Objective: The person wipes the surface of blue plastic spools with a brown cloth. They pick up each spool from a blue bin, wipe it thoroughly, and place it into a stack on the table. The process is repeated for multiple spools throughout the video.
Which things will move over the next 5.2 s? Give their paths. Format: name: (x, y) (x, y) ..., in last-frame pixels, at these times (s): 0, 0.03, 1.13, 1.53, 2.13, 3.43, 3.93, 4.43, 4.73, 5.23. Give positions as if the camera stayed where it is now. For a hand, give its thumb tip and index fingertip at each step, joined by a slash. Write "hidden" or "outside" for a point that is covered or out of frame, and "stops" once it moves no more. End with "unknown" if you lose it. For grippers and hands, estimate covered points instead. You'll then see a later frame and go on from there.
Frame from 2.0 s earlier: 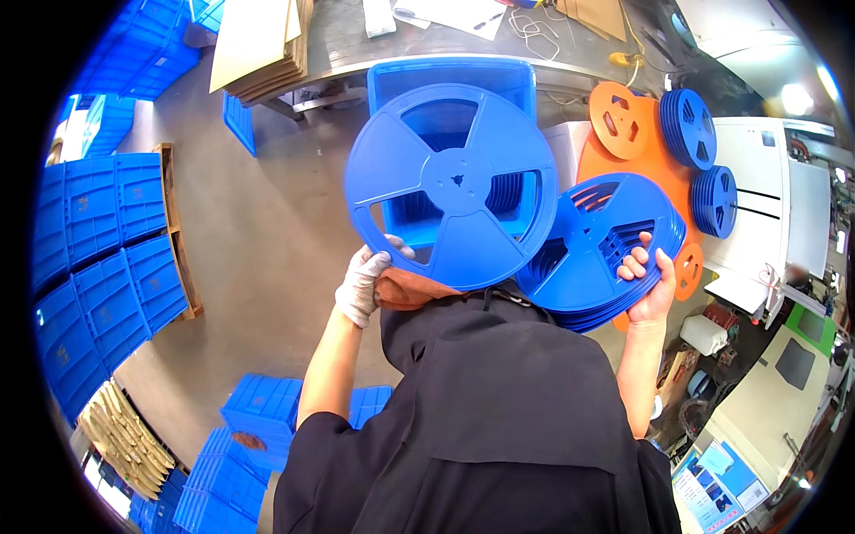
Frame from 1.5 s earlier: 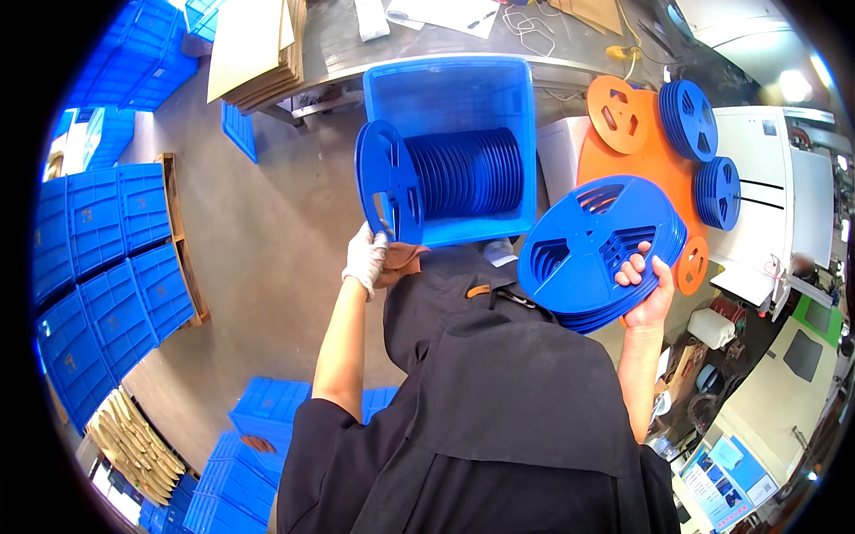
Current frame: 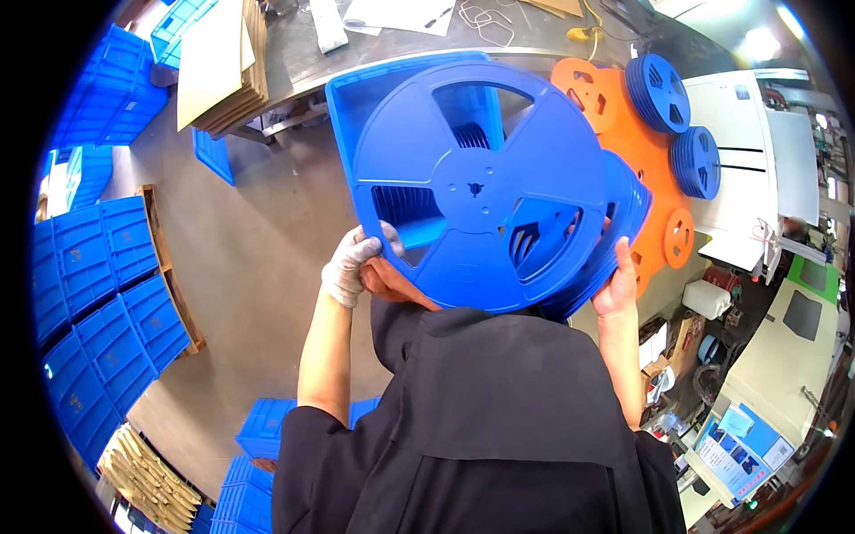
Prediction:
brown cloth: (390, 282) (393, 283) (358, 188) (385, 285) hidden (382, 187) (485, 233) (473, 244) (435, 252) (412, 252)
blue plastic spool: (476, 188) (483, 191) (484, 214) (487, 201) (354, 189) hidden hidden hidden hidden hidden
blue plastic spool: hidden hidden hidden hidden (546, 217) (563, 212) (559, 215) (547, 220) (479, 184) (457, 184)
stack of blue plastic spools: (581, 238) (580, 237) (535, 203) (559, 218) (560, 225) (566, 217) (564, 217) (570, 231) (595, 235) (581, 234)
left hand: (378, 243)/(391, 235) (383, 242)/(395, 234) (389, 115)/(394, 141) (393, 254)/(408, 232) (359, 227)/(359, 219) (400, 246)/(394, 211) (450, 268)/(469, 251) (447, 278)/(463, 264) (422, 267)/(425, 251) (393, 263)/(405, 252)
right hand: (626, 235)/(598, 216) (622, 235)/(595, 216) (589, 270)/(575, 242) (592, 235)/(577, 223) (605, 219)/(593, 218) (687, 287)/(655, 282) (686, 291)/(654, 284) (680, 266)/(640, 244) (644, 241)/(619, 232) (628, 235)/(606, 232)

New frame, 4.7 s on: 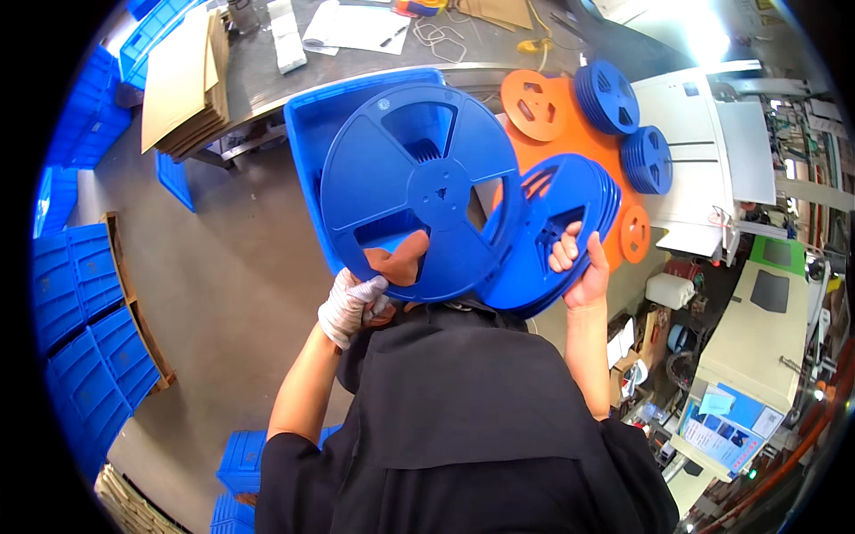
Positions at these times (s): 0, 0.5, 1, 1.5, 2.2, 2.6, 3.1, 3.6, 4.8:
brown cloth: (397, 263) (374, 265) (317, 248) (328, 235) (332, 218) (357, 290) (336, 203) (324, 170) (425, 200)
blue plastic spool: (436, 192) (415, 194) (304, 214) (308, 193) (327, 190) (320, 156) (320, 156) (323, 138) (419, 152)
stack of blue plastic spools: (550, 234) (538, 236) (529, 234) (536, 231) (571, 227) (570, 212) (544, 216) (553, 214) (553, 214)
row of blue plastic spools: (394, 187) (394, 187) (394, 187) (394, 187) (394, 187) (394, 187) (394, 187) (384, 184) (368, 195)
left hand: (385, 279)/(387, 264) (357, 277)/(367, 266) (316, 254)/(313, 245) (326, 242)/(322, 240) (342, 232)/(316, 229) (350, 283)/(328, 277) (333, 212)/(316, 202) (320, 160)/(309, 171) (420, 199)/(410, 201)
right hand: (598, 233)/(573, 228) (582, 231)/(561, 230) (574, 228)/(555, 229) (578, 234)/(560, 233) (603, 229)/(590, 228) (532, 229)/(545, 220) (503, 242)/(528, 221) (430, 194)/(448, 173) (413, 264)/(413, 247)

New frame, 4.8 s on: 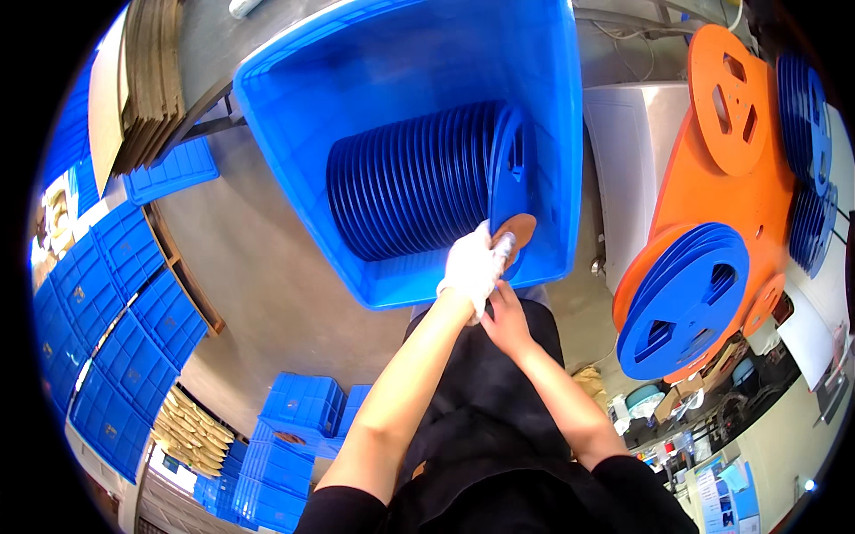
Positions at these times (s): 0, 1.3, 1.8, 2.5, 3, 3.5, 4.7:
brown cloth: (514, 236) (362, 329) (311, 321) (472, 477) (314, 422) (406, 461) (498, 276)
blue plastic spool: (689, 307) (706, 372) (665, 437) (551, 484) (705, 434) (583, 512) (526, 225)
left hand: (506, 238)/(489, 228) (366, 341)/(366, 321) (344, 377)/(320, 317) (522, 495)/(545, 495) (333, 439)/(293, 418) (423, 469)/(433, 468) (481, 265)/(468, 279)
right hand: (480, 311)/(486, 284) (669, 414)/(681, 407) (698, 489)/(685, 487) (667, 515)/(632, 521) (717, 502)/(711, 511) (727, 532)/(714, 515) (609, 323)/(635, 308)

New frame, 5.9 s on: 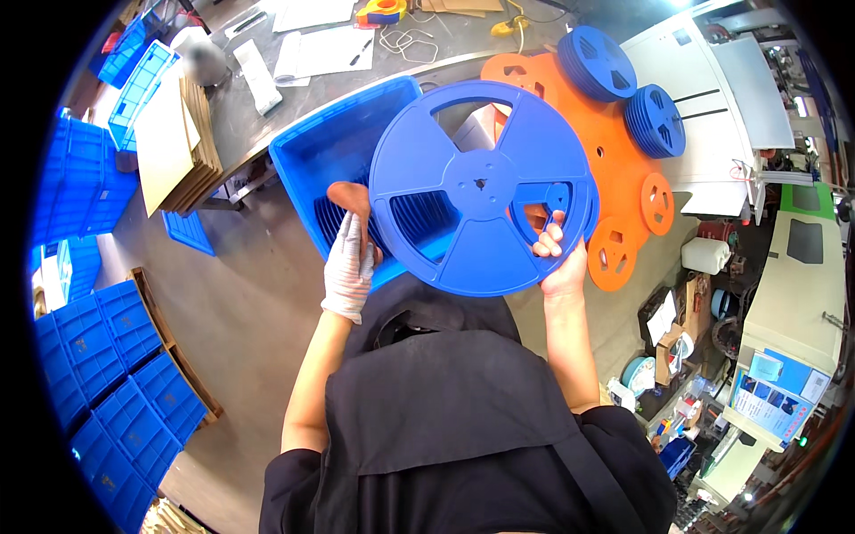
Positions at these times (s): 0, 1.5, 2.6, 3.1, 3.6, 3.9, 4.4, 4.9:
brown cloth: (351, 204) (435, 250) (397, 232) (429, 219) (402, 244) (392, 217) (381, 191) (391, 163)
blue plastic spool: (481, 184) (468, 195) (398, 202) (436, 184) hidden hidden hidden hidden
blue plastic spool: hidden hidden (557, 198) (556, 200) (568, 191) (539, 180) (469, 181) (444, 203)
left hand: (365, 244)/(355, 215) (429, 288)/(440, 267) (387, 225)/(387, 220) (423, 192)/(410, 201) (387, 229)/(394, 231) (387, 222)/(376, 210) (372, 239)/(378, 209) (424, 219)/(424, 183)
right hand: (576, 222)/(558, 213) (584, 199)/(547, 191) (537, 247)/(539, 241) (516, 248)/(525, 231) (548, 217)/(556, 212) (612, 232)/(588, 225) (573, 213)/(547, 217) (555, 223)/(518, 231)

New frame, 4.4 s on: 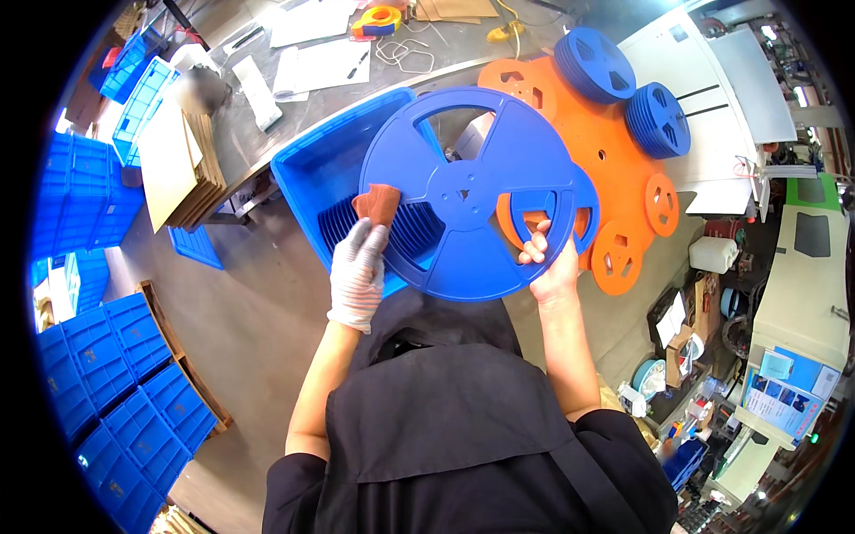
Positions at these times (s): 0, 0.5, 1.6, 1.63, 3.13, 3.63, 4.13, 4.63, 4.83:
brown cloth: (378, 207) (385, 180) (385, 317) (384, 318) (375, 311) (375, 302) (381, 289) (385, 281) (386, 278)
blue plastic spool: (466, 194) (443, 216) (428, 215) (427, 215) (390, 243) (396, 239) (400, 231) stops
left hand: (371, 255)/(375, 225) (421, 234)/(418, 198) (371, 283)/(379, 276) (369, 285)/(378, 278) (359, 295)/(367, 296) (360, 288)/(369, 288) (368, 275)/(373, 275) (372, 267)/(377, 268) (373, 263)/(378, 265)
right hand: (572, 222)/(545, 228) (553, 234)/(514, 244) (577, 189)/(539, 176) (582, 192)/(547, 179) (440, 211)/(444, 195) (437, 216)/(440, 201) (428, 236)/(431, 224) (423, 235)/(427, 221) (417, 235)/(426, 218)

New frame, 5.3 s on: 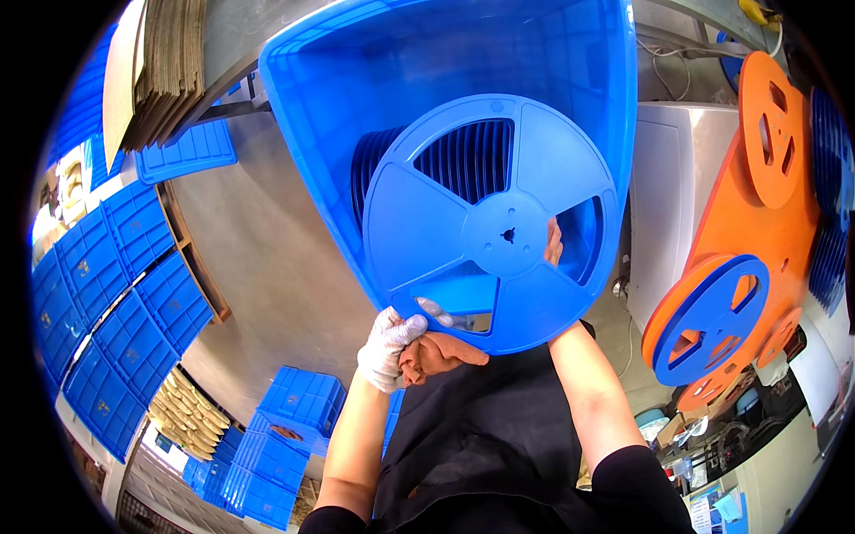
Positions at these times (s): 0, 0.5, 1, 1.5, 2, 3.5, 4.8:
brown cloth: (437, 355) (496, 290) (389, 247) (398, 252) (414, 252) (420, 337) (580, 361)
blue plastic spool: (502, 231) (586, 149) (573, 121) (580, 169) hidden hidden hidden
blue plastic spool: (712, 319) (712, 319) (712, 319) (712, 319) (712, 319) (728, 342) (578, 343)
row of blue plastic spools: (454, 178) (465, 184) (468, 187) (470, 187) (471, 188) (475, 208) (475, 208)
left hand: (423, 320)/(432, 310) (479, 282)/(466, 246) (396, 252)/(366, 216) (405, 259)/(373, 220) (417, 258)/(398, 214) (411, 322)/(405, 300) (485, 391)/(526, 374)
right hand: (512, 235)/(544, 205) (497, 261)/(524, 226) (547, 100)/(557, 63) (548, 268)/(568, 232) (522, 199)/(548, 158) (683, 397)/(698, 380) (676, 430)/(653, 415)

